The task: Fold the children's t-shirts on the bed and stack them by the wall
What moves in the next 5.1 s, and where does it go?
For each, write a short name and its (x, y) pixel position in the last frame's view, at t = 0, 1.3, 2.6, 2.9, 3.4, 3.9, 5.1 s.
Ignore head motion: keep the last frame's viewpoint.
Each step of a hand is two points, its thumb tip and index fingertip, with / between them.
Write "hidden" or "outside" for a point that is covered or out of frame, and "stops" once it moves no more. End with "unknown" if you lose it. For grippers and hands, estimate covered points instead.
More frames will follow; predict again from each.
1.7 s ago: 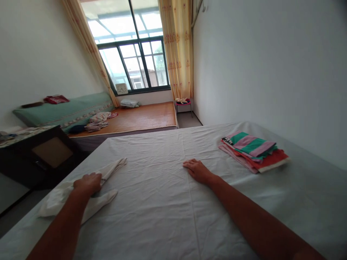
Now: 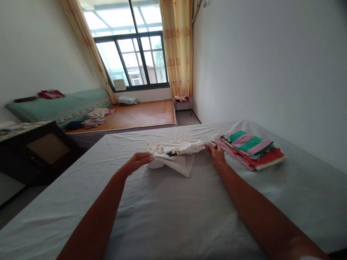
white children's t-shirt with cartoon print: (176, 155) (181, 167) (148, 112) (168, 165) (168, 168) (176, 152) (174, 153)
left hand: (154, 161)/(156, 162) (155, 158)/(158, 150) (111, 109)/(113, 108) (129, 183)/(134, 182) (131, 192)/(137, 192) unknown
right hand: (207, 145)/(209, 141) (211, 190)/(205, 187) (209, 114)/(207, 113) (218, 174)/(215, 173) (224, 177)/(216, 174) (211, 149)/(210, 148) (180, 177)/(176, 164)

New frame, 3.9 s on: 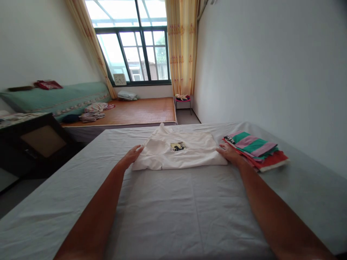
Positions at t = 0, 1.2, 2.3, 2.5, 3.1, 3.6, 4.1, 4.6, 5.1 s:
right hand: (215, 149)/(213, 148) (183, 176)/(180, 163) (194, 162)/(191, 154) (198, 160)/(195, 152) (190, 163)/(186, 156) (172, 147)/(172, 143) (167, 146)/(165, 144) (168, 155)/(162, 156) (166, 148)/(165, 145)

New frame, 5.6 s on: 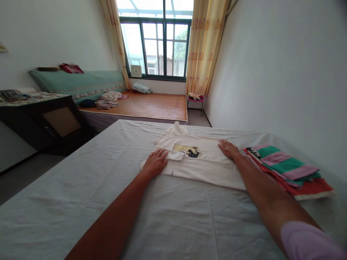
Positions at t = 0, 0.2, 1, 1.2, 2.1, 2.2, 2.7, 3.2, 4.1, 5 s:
left hand: (167, 160)/(168, 153) (167, 160)/(168, 153) (167, 160)/(169, 153) (167, 159)/(168, 152) (161, 156)/(164, 150) (161, 156)/(164, 150) (161, 156)/(165, 150) (149, 144)/(152, 143) (159, 152)/(158, 148) (165, 156)/(164, 147)
right hand: (219, 145)/(220, 140) (219, 142)/(220, 140) (185, 134)/(189, 136) (184, 134)/(183, 135) (220, 151)/(219, 152) (224, 156)/(222, 156) (182, 148)/(183, 147) (173, 173)/(168, 172) unknown

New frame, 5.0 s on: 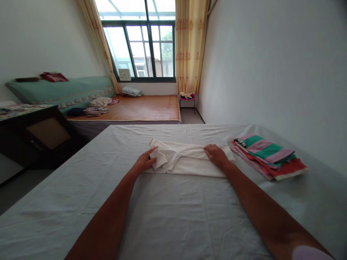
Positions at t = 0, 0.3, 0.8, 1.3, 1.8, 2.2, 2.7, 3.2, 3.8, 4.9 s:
left hand: (157, 156)/(157, 147) (148, 160)/(153, 155) (152, 145)/(152, 138) (157, 153)/(159, 148) (157, 152)/(160, 147) (172, 164)/(175, 157) (165, 160)/(165, 153) (157, 151)/(157, 147) (161, 148)/(159, 143) (162, 157)/(162, 151)
right hand: (209, 150)/(206, 148) (206, 153)/(203, 151) (199, 156)/(196, 155) (177, 167)/(170, 159) (186, 157)/(182, 155) (191, 157)/(190, 150) (210, 150)/(212, 145) (211, 150)/(212, 145) (211, 149)/(212, 144) (223, 159)/(223, 153)

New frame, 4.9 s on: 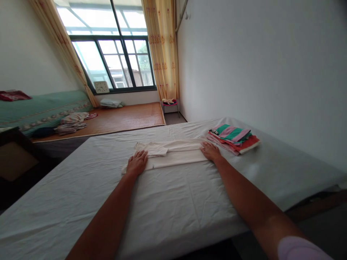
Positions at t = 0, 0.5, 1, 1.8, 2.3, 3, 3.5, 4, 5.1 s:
white children's t-shirt with cartoon print: (171, 154) (170, 154) (169, 154) (170, 154) (163, 155) (164, 155) (159, 155) (142, 159) (147, 156)
left hand: (147, 157)/(147, 152) (147, 157)/(147, 152) (147, 157)/(148, 152) (147, 158)/(148, 153) (141, 154)/(144, 151) (141, 156)/(145, 153) (134, 153)/(138, 150) (125, 150)/(130, 150) (134, 158)/(133, 151)
right hand: (201, 148)/(201, 143) (202, 146)/(203, 140) (204, 146)/(204, 142) (206, 147)/(209, 148) (187, 138)/(189, 137) (186, 146)/(190, 145) (175, 143)/(175, 142) (137, 142)/(139, 143) (153, 153)/(158, 141)

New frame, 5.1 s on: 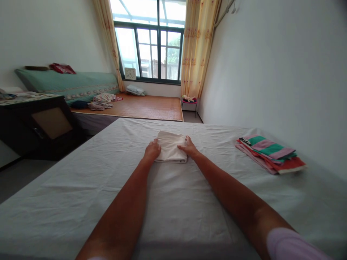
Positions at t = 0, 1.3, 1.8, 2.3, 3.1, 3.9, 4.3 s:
white children's t-shirt with cartoon print: (172, 147) (189, 150) (186, 152) (186, 151) (184, 154) (186, 153) (190, 152)
left hand: (161, 146)/(159, 139) (167, 141)/(167, 143) (166, 141)/(164, 137) (168, 146)/(169, 140) (195, 165)/(199, 161) (180, 153)/(179, 146) (179, 152)/(177, 145)
right hand: (179, 146)/(184, 136) (187, 163)/(186, 163) (191, 158)/(190, 159) (198, 159)/(193, 158) (183, 146)/(180, 144) (192, 144)/(193, 141) (199, 149)/(198, 144)

